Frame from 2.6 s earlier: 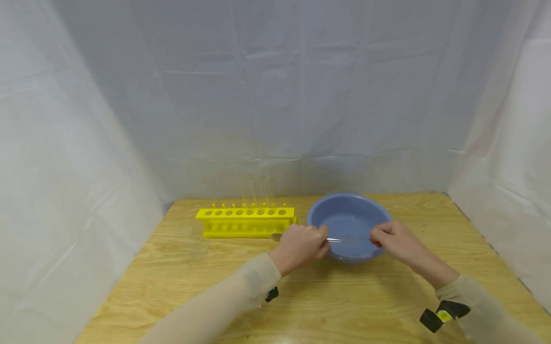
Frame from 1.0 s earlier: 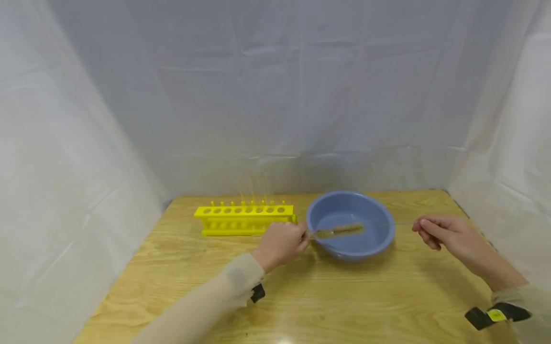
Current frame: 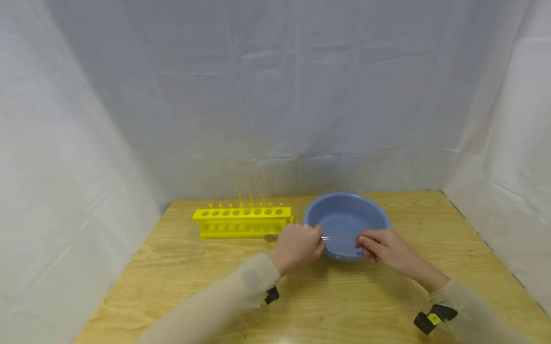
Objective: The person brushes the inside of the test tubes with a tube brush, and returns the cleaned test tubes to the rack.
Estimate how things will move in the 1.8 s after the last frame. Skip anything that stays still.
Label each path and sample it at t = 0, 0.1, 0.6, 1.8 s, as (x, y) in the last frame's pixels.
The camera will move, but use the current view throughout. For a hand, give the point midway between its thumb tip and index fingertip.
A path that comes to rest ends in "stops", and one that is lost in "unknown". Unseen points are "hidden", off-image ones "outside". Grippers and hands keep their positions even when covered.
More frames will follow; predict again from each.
wire tube brush: hidden (314, 238) (315, 237) (327, 239)

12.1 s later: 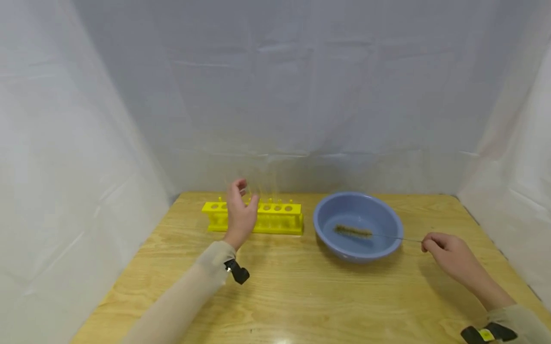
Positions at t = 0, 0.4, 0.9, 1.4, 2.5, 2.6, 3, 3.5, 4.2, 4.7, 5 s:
clear glass test tube: (251, 195) (251, 195) (251, 194) (249, 191) (243, 173) (246, 173) (264, 183) (286, 202) (301, 225) (299, 231) (298, 230)
left hand: (246, 186) (247, 185) (251, 189) (249, 187) (243, 168) (245, 168) (264, 178) (289, 199) (305, 223) (305, 231) (306, 231)

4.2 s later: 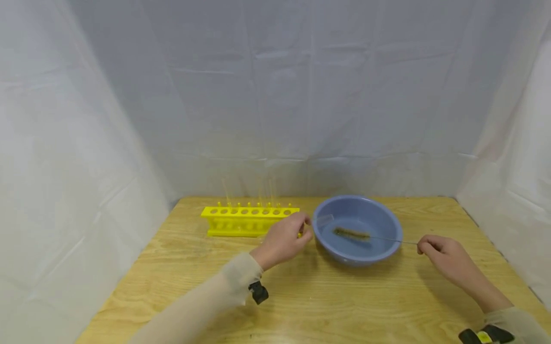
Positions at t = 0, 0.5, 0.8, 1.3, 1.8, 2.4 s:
wire tube brush: (380, 238) (380, 239) (381, 238) (380, 237) (389, 230) (390, 228)
right hand: (405, 243) (405, 243) (406, 242) (405, 237) (416, 228) (420, 226)

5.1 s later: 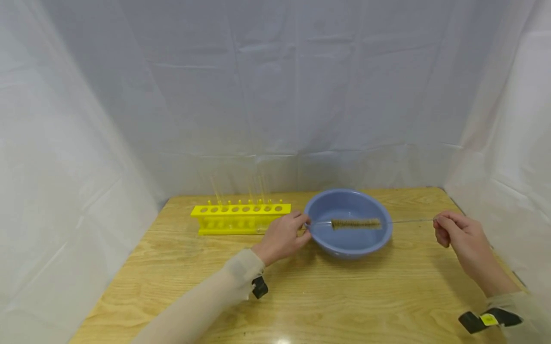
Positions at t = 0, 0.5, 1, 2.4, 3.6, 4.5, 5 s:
wire tube brush: hidden (381, 224) (368, 226) (324, 227) (329, 229) stops
clear glass test tube: hidden (297, 228) (299, 229) (317, 227) (318, 229) stops

